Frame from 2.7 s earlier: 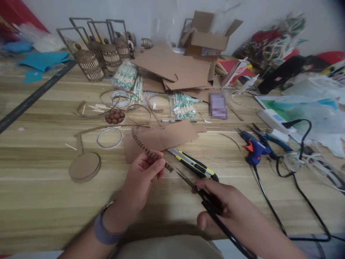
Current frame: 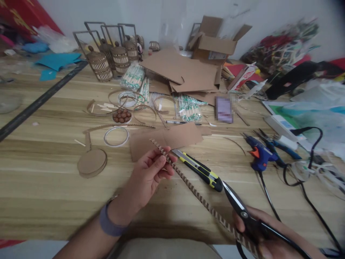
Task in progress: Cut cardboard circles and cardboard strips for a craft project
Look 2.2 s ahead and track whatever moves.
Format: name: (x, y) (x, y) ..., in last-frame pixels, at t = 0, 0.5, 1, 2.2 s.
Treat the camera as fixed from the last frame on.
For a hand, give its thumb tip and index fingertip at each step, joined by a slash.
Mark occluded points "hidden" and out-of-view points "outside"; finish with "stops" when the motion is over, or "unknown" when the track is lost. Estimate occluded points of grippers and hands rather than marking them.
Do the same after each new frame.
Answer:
black scissors: (252, 222) (247, 216) (242, 211) (197, 164)
narrow corrugated cardboard strip: (199, 198) (195, 198) (177, 202) (153, 208)
left hand: (171, 158)/(168, 151) (173, 156)/(166, 157) (167, 152)/(164, 153) (171, 157)/(173, 169)

